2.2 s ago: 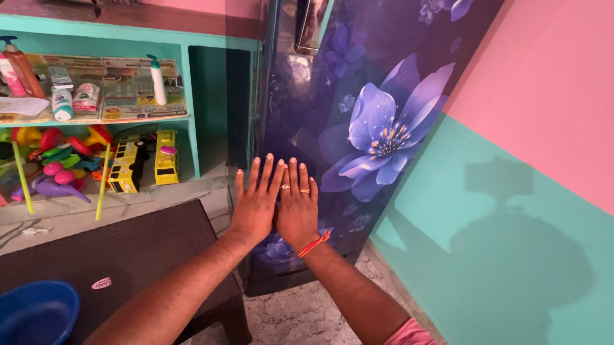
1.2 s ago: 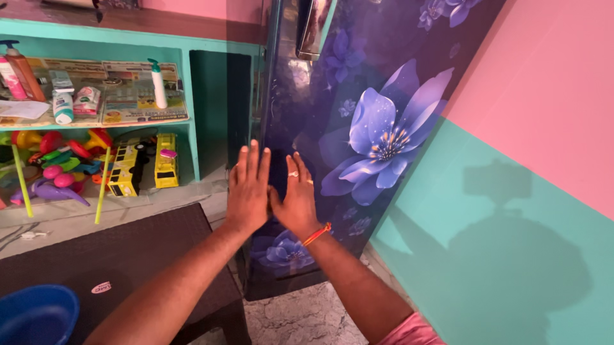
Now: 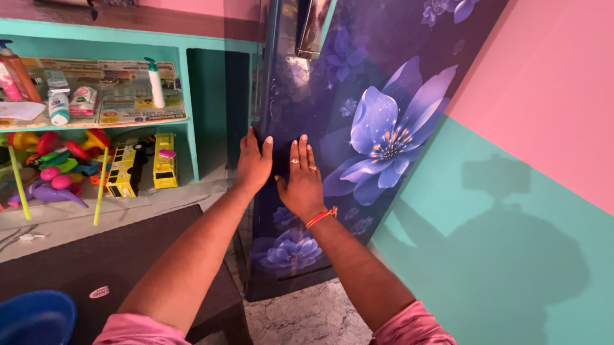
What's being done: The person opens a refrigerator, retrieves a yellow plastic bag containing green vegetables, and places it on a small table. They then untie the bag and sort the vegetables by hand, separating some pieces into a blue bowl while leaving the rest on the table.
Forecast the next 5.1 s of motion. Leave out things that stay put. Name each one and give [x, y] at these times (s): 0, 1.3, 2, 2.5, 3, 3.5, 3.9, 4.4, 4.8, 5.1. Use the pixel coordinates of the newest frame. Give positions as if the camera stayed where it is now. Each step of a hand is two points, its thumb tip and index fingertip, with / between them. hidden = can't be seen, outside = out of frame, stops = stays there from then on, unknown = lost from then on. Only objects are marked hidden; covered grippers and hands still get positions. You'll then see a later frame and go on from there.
blue floral refrigerator door: [353, 129] [356, 131] [389, 144] [437, 171] [474, 187] [496, 185] [487, 181] stops
left hand: [270, 138]/[250, 125] [287, 157]/[257, 147] [390, 224]/[352, 203] [371, 275]/[361, 248] [306, 261]/[302, 244] [241, 248]/[236, 235] [245, 243]/[241, 232] [280, 206]/[278, 185] [300, 189]/[302, 154] [299, 196]/[302, 165]
right hand: [279, 178]/[297, 141] [277, 205]/[306, 157] [370, 225]/[394, 208] [395, 243]/[442, 230] [498, 257]/[534, 250] [541, 264]/[578, 259] [449, 238]/[462, 231] [342, 172]/[347, 168] [331, 159]/[337, 142] [331, 157]/[329, 142]

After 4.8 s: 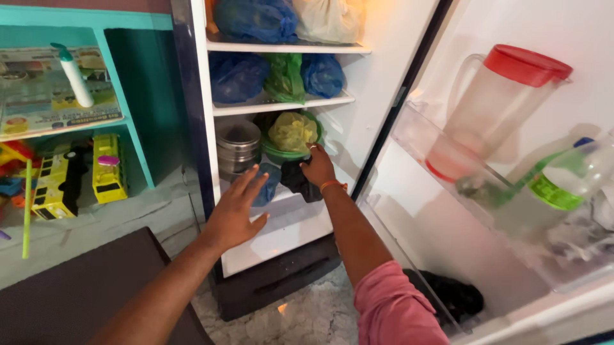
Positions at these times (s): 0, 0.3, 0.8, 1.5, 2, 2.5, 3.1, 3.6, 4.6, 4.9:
blue floral refrigerator door: [494, 192] [494, 192] [494, 192] [494, 192] [494, 192] [494, 192] [453, 216] [461, 212] [363, 169] [358, 151]
yellow plastic bag of green vegetables: [293, 132] [294, 131] [299, 133] [280, 203] [161, 327] [120, 341] [133, 330] [138, 333] outside outside
left hand: [266, 215]/[264, 175] [266, 223]/[266, 186] [265, 237]/[265, 206] [261, 248]/[239, 221] [179, 286]/[165, 265] [135, 323]/[115, 315] [139, 323]/[118, 318] [146, 315]/[117, 316] [153, 324]/[129, 328] [157, 338]/[127, 336]
right hand: [302, 164]/[307, 144] [302, 158]/[299, 141] [317, 132]/[313, 127] [318, 186]/[306, 178] [229, 249]/[211, 244] [191, 309]/[184, 294] [567, 315]/[566, 301] [522, 287]/[575, 300] [283, 248]/[354, 236] [258, 218]/[308, 199]

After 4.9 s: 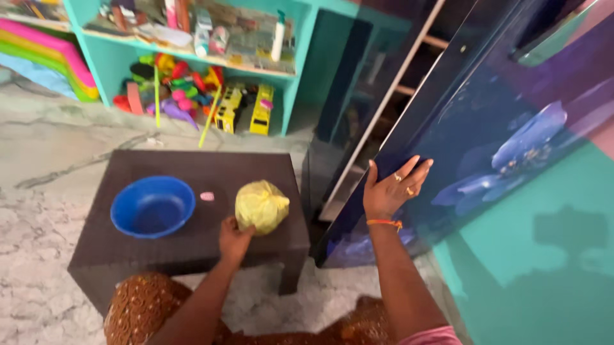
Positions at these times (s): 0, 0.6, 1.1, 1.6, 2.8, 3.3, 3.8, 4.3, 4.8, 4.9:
blue floral refrigerator door: [470, 139] [459, 129] [446, 122] stops
yellow plastic bag of green vegetables: [261, 207] [262, 207] [264, 206] [254, 207] [261, 212] [267, 215] stops
left hand: [254, 227]/[236, 216] [252, 212]/[247, 194] [260, 213]/[255, 192] [263, 219]/[259, 207] [262, 201]/[261, 198] [269, 202]/[268, 199] [270, 202]/[270, 198] [270, 201]/[270, 198] [271, 204]/[270, 200] [270, 206]/[270, 203]
right hand: [372, 161]/[418, 157] [359, 143]/[398, 134] [352, 154]/[383, 143] [268, 211]/[282, 204] [276, 208]/[278, 205] [280, 203]/[280, 200] [279, 207]/[279, 206] [276, 212]/[278, 212] [279, 214]/[280, 214] [277, 217]/[280, 215]

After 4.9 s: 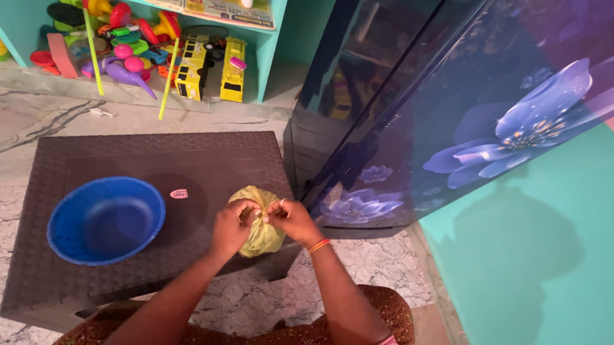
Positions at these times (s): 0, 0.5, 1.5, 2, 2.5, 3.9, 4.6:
right hand: [265, 219]/[269, 215] [270, 216]/[270, 216] [270, 217]/[271, 215] [269, 212]/[269, 207] [270, 213]/[273, 208] [277, 210]/[278, 204] [276, 210]/[279, 204]

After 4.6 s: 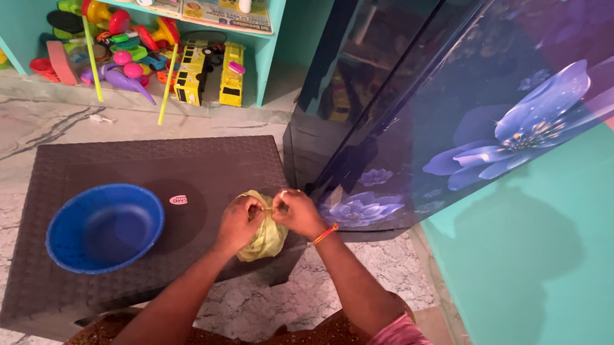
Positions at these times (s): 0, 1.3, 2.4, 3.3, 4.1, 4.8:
yellow plastic bag of green vegetables: [260, 226] [259, 226] [258, 225] [253, 210] stops
left hand: [262, 213]/[259, 207] [261, 213]/[257, 209] [259, 222]/[268, 207] [230, 179]/[227, 178] [214, 186]/[218, 186] [227, 188]/[232, 191]
right hand: [274, 213]/[277, 207] [274, 207]/[277, 203] [268, 218]/[274, 217] [292, 202]/[293, 203] [291, 204]/[298, 205] [277, 192]/[284, 190]

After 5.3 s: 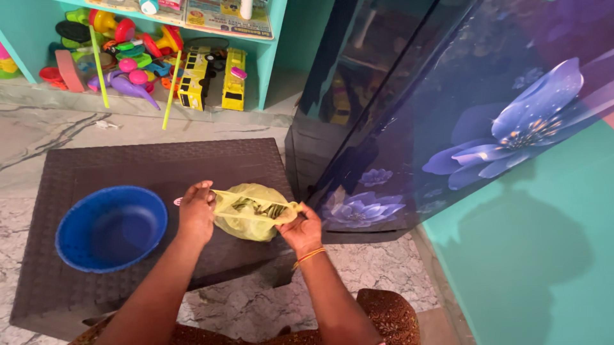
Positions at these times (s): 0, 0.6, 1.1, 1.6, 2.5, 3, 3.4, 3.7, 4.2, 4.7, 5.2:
yellow plastic bag of green vegetables: [252, 212] [253, 212] [253, 213] [272, 223] [259, 205] [261, 208] [258, 208] stops
green bean pod: hidden hidden hidden hidden hidden hidden hidden hidden hidden [253, 220] [258, 207]
left hand: [208, 183]/[211, 183] [237, 212]/[222, 192] [227, 232]/[223, 199] [251, 227]/[249, 215] [254, 202]/[256, 188] [249, 206]/[242, 186] [233, 196]/[230, 192] [240, 209]/[235, 195] [251, 225]/[250, 205] [247, 227]/[248, 215] [251, 210]/[247, 204]
right hand: [301, 207]/[288, 204] [282, 218]/[282, 208] [280, 227]/[283, 202] [298, 232]/[303, 209] [272, 210]/[271, 198] [282, 206]/[274, 186] [281, 207]/[276, 192] [283, 206]/[280, 192] [272, 232]/[275, 227] [268, 227]/[270, 219] [265, 215]/[268, 208]

